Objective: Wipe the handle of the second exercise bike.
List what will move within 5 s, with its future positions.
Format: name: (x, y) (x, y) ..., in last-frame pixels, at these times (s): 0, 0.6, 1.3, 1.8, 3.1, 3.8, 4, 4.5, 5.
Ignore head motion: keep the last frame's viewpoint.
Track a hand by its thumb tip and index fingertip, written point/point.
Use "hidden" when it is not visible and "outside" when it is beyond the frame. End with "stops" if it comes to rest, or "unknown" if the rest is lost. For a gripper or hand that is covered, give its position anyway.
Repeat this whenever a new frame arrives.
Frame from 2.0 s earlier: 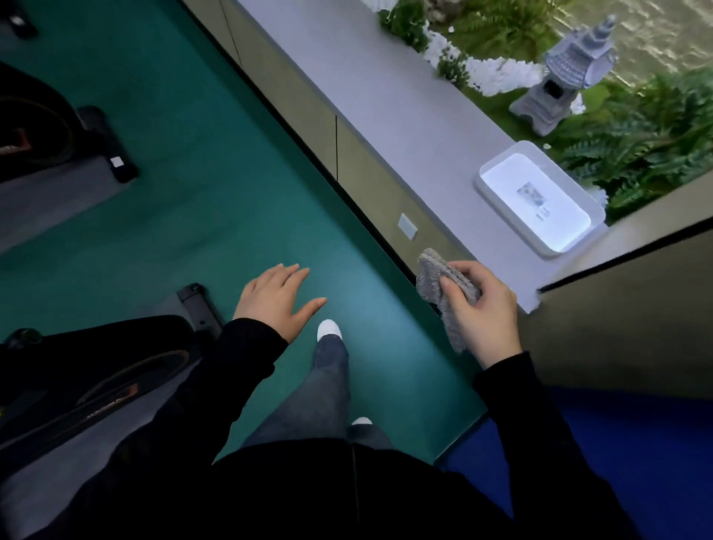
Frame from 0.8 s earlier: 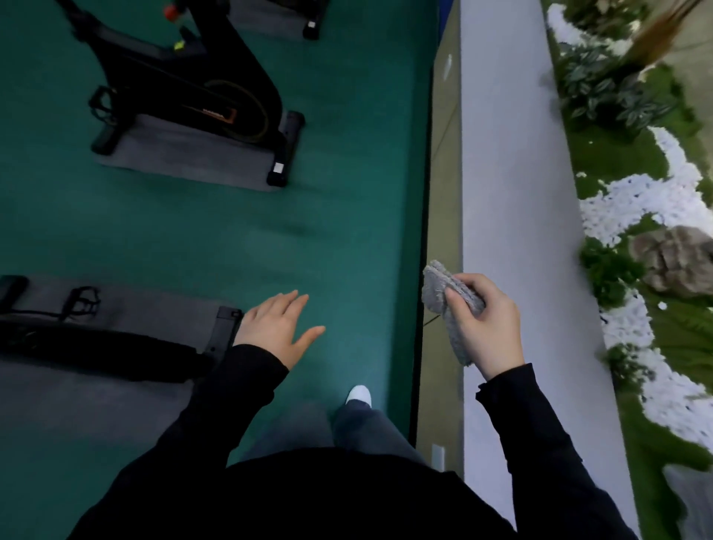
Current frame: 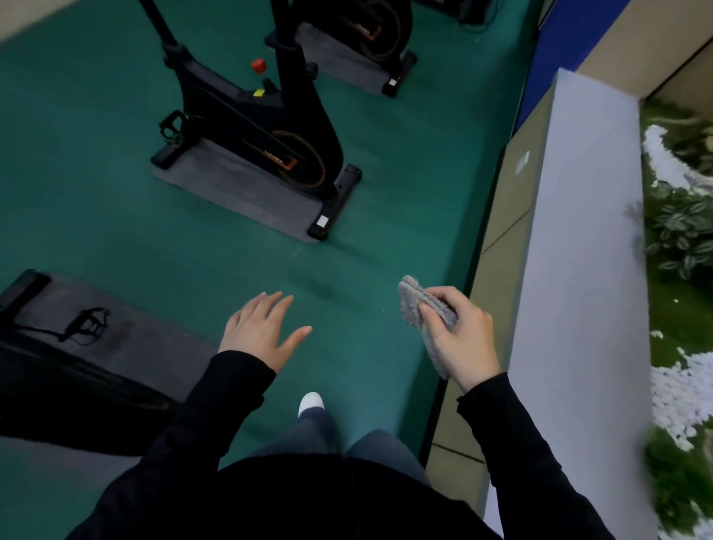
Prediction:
gray cleaning cloth: (423, 314) (390, 172) (312, 102) (189, 60) outside outside outside outside outside
left hand: (306, 325)/(288, 290) (304, 218)/(276, 202) (256, 170)/(221, 165) (156, 128)/(122, 133) outside outside outside outside outside
right hand: (423, 303)/(420, 297) (387, 165)/(383, 162) (309, 98)/(304, 94) (188, 59)/(181, 58) outside outside outside outside outside

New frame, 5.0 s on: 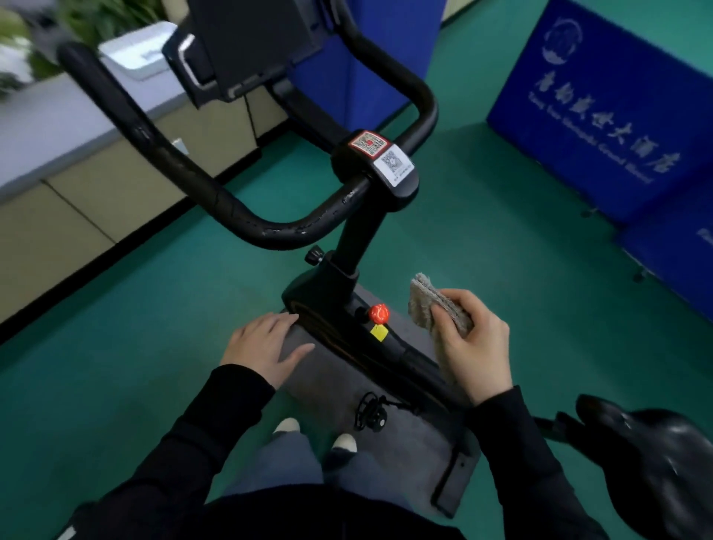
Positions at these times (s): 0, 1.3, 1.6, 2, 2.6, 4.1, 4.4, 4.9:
gray cleaning cloth: (433, 310) (144, 64) (44, 19) (95, 43) (102, 75) (138, 96) (153, 119) (154, 112)
left hand: (312, 340)/(297, 310) (135, 170)/(116, 144) (139, 139)/(106, 110) (135, 137)/(92, 98) (139, 140)/(79, 94) (135, 147)/(88, 98) (130, 154)/(95, 115) (141, 147)/(117, 116)
right hand: (435, 307)/(430, 302) (144, 60)/(124, 39) (56, 21)/(28, 8) (82, 37)/(61, 33) (90, 76)/(86, 61) (120, 70)/(81, 57) (138, 91)/(103, 83) (140, 112)/(137, 99)

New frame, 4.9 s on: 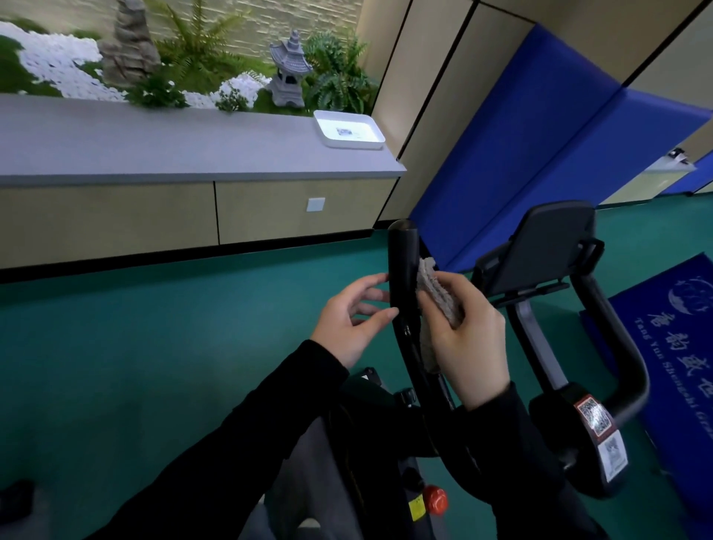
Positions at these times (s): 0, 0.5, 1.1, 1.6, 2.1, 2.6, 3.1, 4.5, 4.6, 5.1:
gray cleaning cloth: (435, 301) (401, 238) (386, 271) (393, 283) (413, 314) (433, 335) (434, 306) (435, 322) (439, 334) (439, 345)
left hand: (395, 309)/(392, 275) (396, 308)/(392, 279) (400, 313)/(394, 296) stops
right hand: (423, 293)/(426, 281) (403, 232)/(393, 226) (389, 259)/(366, 272) (398, 275)/(377, 277) (425, 323)/(415, 306) (439, 331)/(432, 319) (446, 291)/(440, 281) (432, 310)/(416, 293) (433, 319)/(417, 305) (428, 326)/(421, 319)

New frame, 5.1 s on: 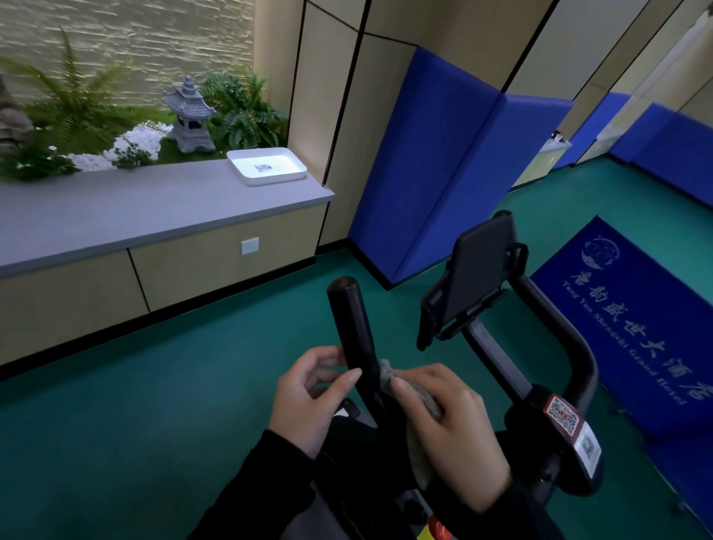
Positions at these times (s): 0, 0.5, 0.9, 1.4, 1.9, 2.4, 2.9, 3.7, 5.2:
gray cleaning cloth: (408, 401) (392, 415) (413, 446) (464, 451) (457, 484) (463, 487) (460, 502) (430, 479) (404, 517)
left hand: (358, 373)/(353, 355) (358, 373)/(352, 356) (356, 372)/(355, 355) (355, 406)/(357, 382) (409, 408)/(397, 394) (411, 405)/(396, 396) (404, 408)/(397, 392) stops
right hand: (392, 383)/(383, 376) (378, 422)/(368, 415) (400, 455)/(393, 450) (448, 422)/(444, 422) (426, 437)/(426, 453) (443, 423)/(429, 436) (449, 478)/(447, 466) (426, 471)/(439, 461) (429, 520)/(454, 533)

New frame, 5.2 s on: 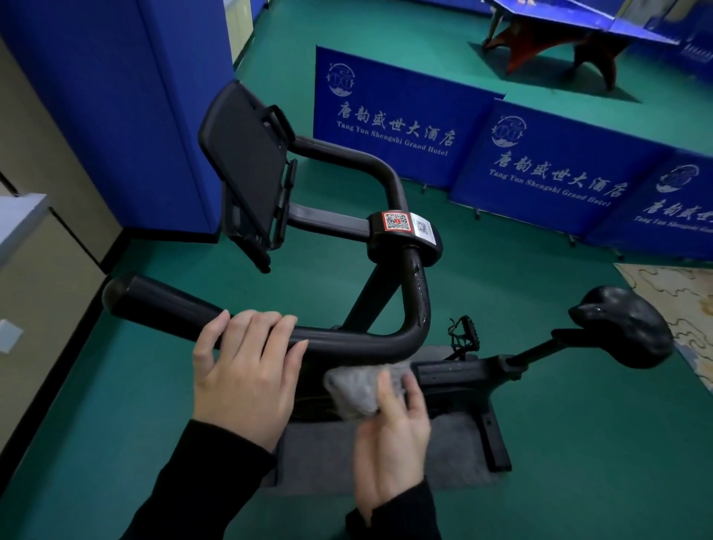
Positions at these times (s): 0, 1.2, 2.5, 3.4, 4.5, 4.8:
gray cleaning cloth: (362, 390) (420, 280) (421, 319) (408, 258) (394, 263) (427, 260)
left hand: (294, 331)/(280, 317) (375, 333)/(353, 330) (409, 331)/(381, 333) (424, 328)/(404, 327) stops
right hand: (377, 374)/(396, 360) (428, 294)/(417, 276) (420, 303)/(412, 290) (419, 262)/(406, 256) (407, 256)/(388, 258) (435, 265)/(423, 258)

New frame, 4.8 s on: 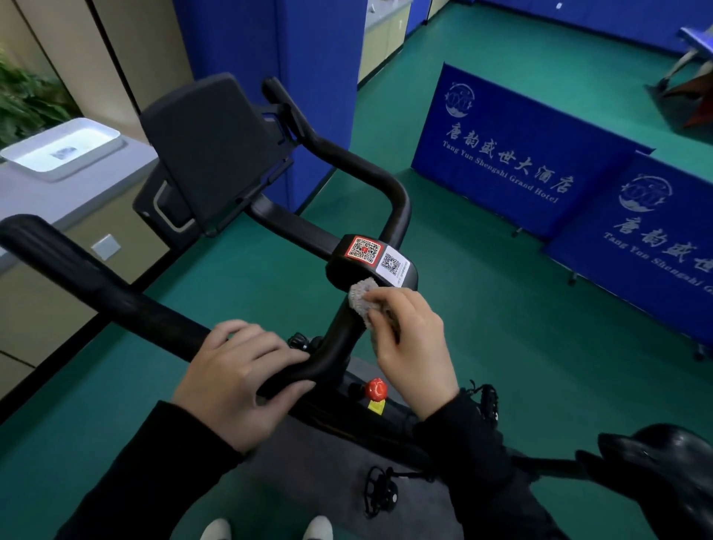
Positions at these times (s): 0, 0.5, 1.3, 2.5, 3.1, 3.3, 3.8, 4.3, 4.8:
gray cleaning cloth: (369, 302) (368, 337) outside hidden hidden hidden hidden hidden hidden
left hand: (313, 375)/(301, 363) (314, 412)/(299, 379) outside unknown
right hand: (376, 310)/(365, 298) (374, 342)/(363, 332) outside unknown

